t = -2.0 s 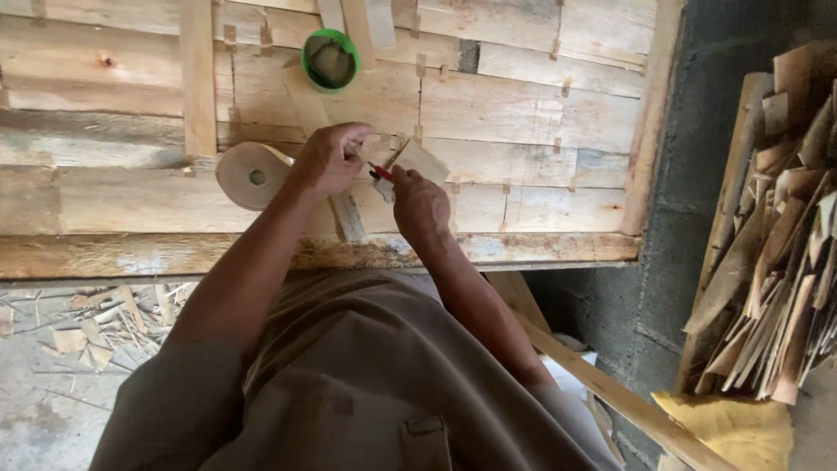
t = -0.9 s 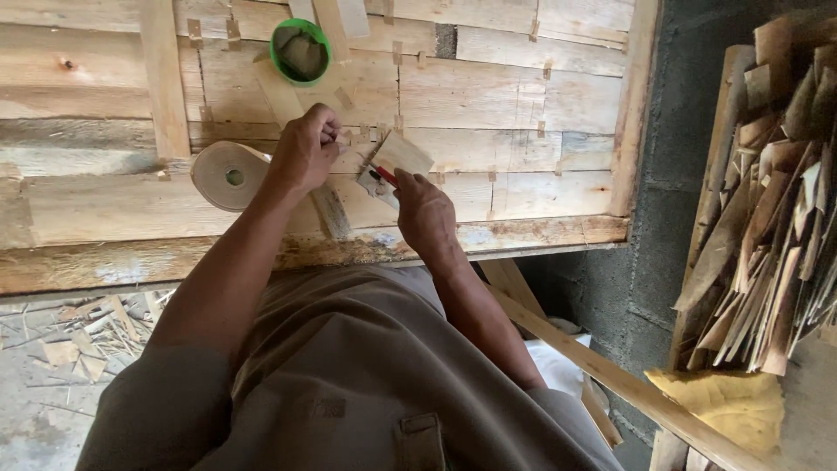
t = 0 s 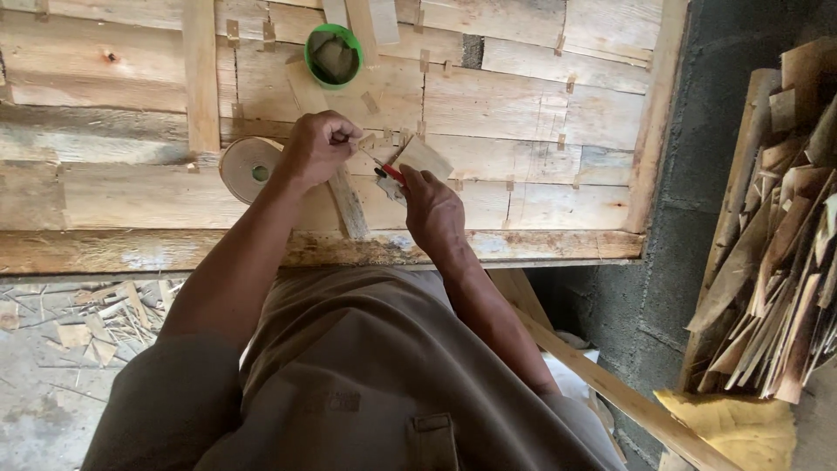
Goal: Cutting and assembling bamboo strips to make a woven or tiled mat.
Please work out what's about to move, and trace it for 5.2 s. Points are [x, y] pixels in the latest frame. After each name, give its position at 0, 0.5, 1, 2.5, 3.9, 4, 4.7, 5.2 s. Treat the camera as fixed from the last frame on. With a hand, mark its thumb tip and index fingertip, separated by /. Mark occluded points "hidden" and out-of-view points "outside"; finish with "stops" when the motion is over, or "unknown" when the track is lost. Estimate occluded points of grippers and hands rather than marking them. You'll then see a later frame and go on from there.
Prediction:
red utility knife: [392, 173] [381, 165] [381, 162] [397, 174] [363, 155] stops
left hand: [356, 147]/[358, 135] [352, 147]/[366, 132] [357, 151]/[368, 130] [314, 114]/[323, 98] [326, 133]/[339, 117] [327, 134]/[339, 116] [328, 141]/[345, 118] [332, 141]/[349, 121]
right hand: [404, 185]/[403, 166] [395, 180]/[393, 161] [392, 178]/[392, 156] [409, 187]/[409, 184] [376, 170]/[375, 151] [374, 169]/[374, 149] stops

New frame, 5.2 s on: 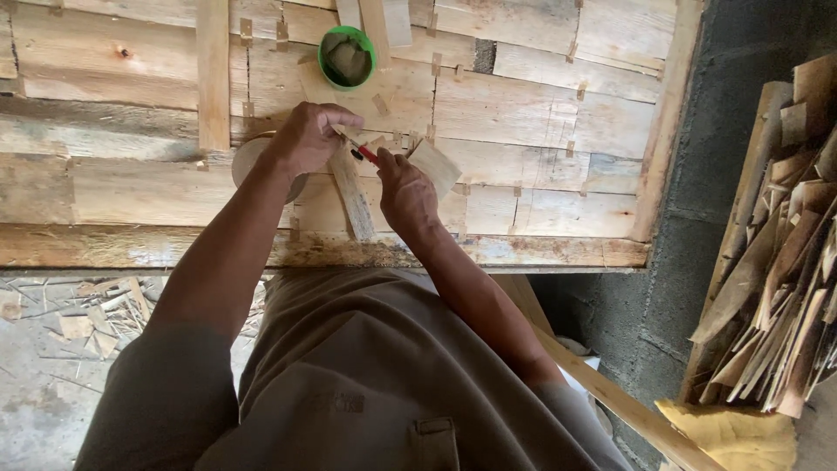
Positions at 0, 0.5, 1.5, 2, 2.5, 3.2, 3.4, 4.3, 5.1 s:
red utility knife: [369, 154] [384, 165] [453, 204] stops
roll of brown paper tape: [258, 166] [254, 157] [254, 186] stops
short piece of brown tape: hidden hidden [385, 149] [345, 111] [329, 83] [339, 80] [332, 78] [318, 69] [339, 117]
left hand: [343, 143]/[360, 124] [341, 144]/[351, 125] [370, 151]/[374, 146] [335, 97]/[328, 88] [302, 78]/[286, 63] [331, 71]/[292, 70] [306, 69]/[282, 70] [310, 71]/[282, 47] [326, 116]/[302, 90]
right hand: [381, 169]/[380, 150] [395, 184]/[395, 174] [400, 156]/[399, 143] [359, 106]/[356, 112] [348, 81]/[354, 66] [352, 75]/[363, 66] [352, 71]/[366, 57] [357, 114]/[316, 68] [359, 117]/[354, 91]

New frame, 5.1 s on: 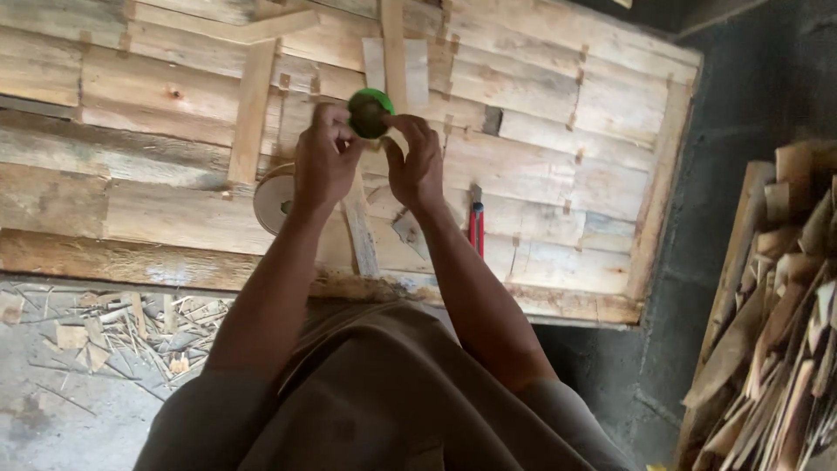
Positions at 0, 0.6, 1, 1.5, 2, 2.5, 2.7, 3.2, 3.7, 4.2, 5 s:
short piece of brown tape: [373, 143] [470, 234] [551, 262] [582, 226] [571, 228] [571, 226] [572, 225] [569, 223] [563, 220] [566, 224] hidden
left hand: [361, 142]/[344, 117] [468, 234]/[476, 209] [509, 256]/[517, 247] [556, 260]/[562, 252] [562, 257]/[568, 244] [562, 258]/[571, 238] [557, 261]/[569, 237] [560, 267]/[567, 230] [561, 266]/[573, 230] [560, 273]/[569, 232] [527, 281]/[526, 250]
right hand: [390, 144]/[389, 122] [473, 240]/[473, 236] [549, 264]/[551, 253] [583, 225]/[591, 218] [579, 223]/[587, 217] [576, 221]/[585, 215] [579, 220]/[587, 214] [577, 216]/[591, 212] [565, 212]/[587, 214] [575, 214]/[590, 213] [579, 221]/[595, 208]

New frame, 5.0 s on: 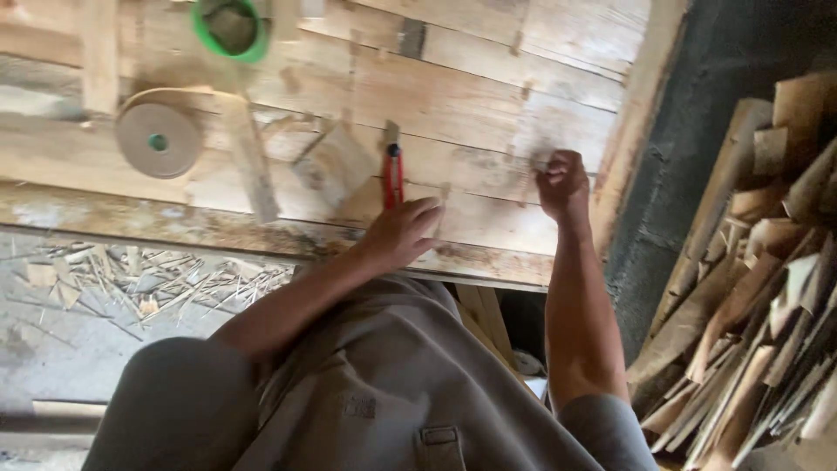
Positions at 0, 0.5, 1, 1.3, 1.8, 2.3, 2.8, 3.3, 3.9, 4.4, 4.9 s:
short piece of brown tape: hidden hidden hidden [287, 121] [263, 82] [257, 73] [237, 58] [260, 52] [269, 54] [238, 45] [237, 52]
left hand: [438, 245]/[440, 208] [290, 232]/[277, 210] [219, 211]/[203, 187] [248, 128]/[239, 109] [252, 78]/[248, 73] [249, 96]/[241, 58] [214, 54]/[208, 46] [248, 50]/[218, 32] [269, 45]/[238, 33] [226, 38]/[183, 5] [235, 52]/[193, 5]
right hand: [535, 173]/[555, 156] [349, 126]/[334, 104] [314, 99]/[306, 81] [310, 96]/[306, 93] [288, 89]/[280, 74] [275, 73]/[278, 66] [258, 58]/[261, 55] [259, 51]/[280, 25] [259, 52]/[276, 31] [259, 43]/[265, 22] [253, 49]/[243, 19]

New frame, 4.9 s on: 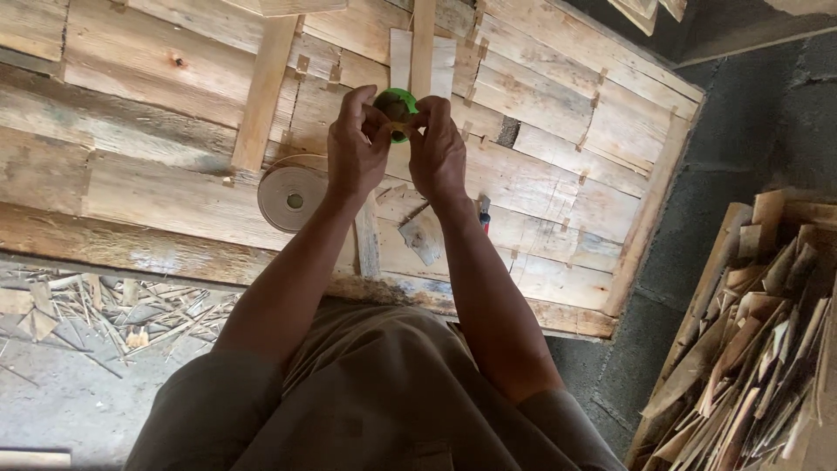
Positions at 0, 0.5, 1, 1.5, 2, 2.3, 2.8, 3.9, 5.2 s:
short piece of brown tape: [399, 127] [399, 123] [390, 115] [388, 118] [413, 159] [454, 212] [510, 273] [590, 286] [586, 279]
left hand: [388, 124]/[373, 87] [396, 130]/[378, 97] [379, 113]/[361, 80] [379, 113]/[366, 84] [406, 159]/[404, 119] [448, 208]/[461, 173] [512, 272]/[526, 236] [558, 314]/[572, 298] [564, 313]/[574, 295]
right hand: [414, 127]/[422, 107] [425, 133]/[429, 101] [431, 156]/[412, 109] [397, 165]/[394, 110] [422, 160]/[420, 144] [461, 216]/[461, 212] [513, 273]/[511, 272] [595, 281]/[597, 279] [590, 274]/[589, 278]

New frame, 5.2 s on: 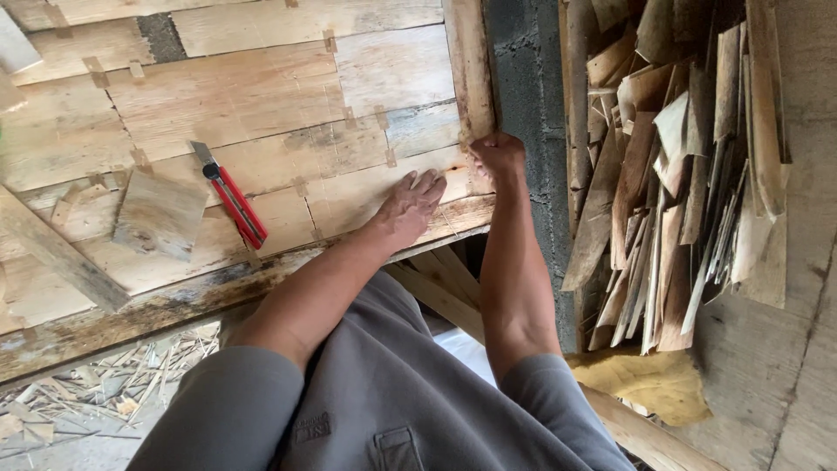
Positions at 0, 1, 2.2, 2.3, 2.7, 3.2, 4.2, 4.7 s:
left hand: [424, 226]/[436, 193] [425, 220]/[440, 189] [421, 222]/[443, 184] [427, 231]/[442, 187] [380, 271]/[369, 245] [190, 316]/[191, 312] [90, 330]/[88, 327] [69, 243]/[84, 244]
right hand: [470, 142]/[472, 147] [462, 147]/[494, 165] [471, 164]/[494, 145] [466, 167]/[496, 145] [472, 161]/[499, 137] [471, 136]/[487, 122] [130, 217]/[121, 214] [86, 234]/[93, 224]

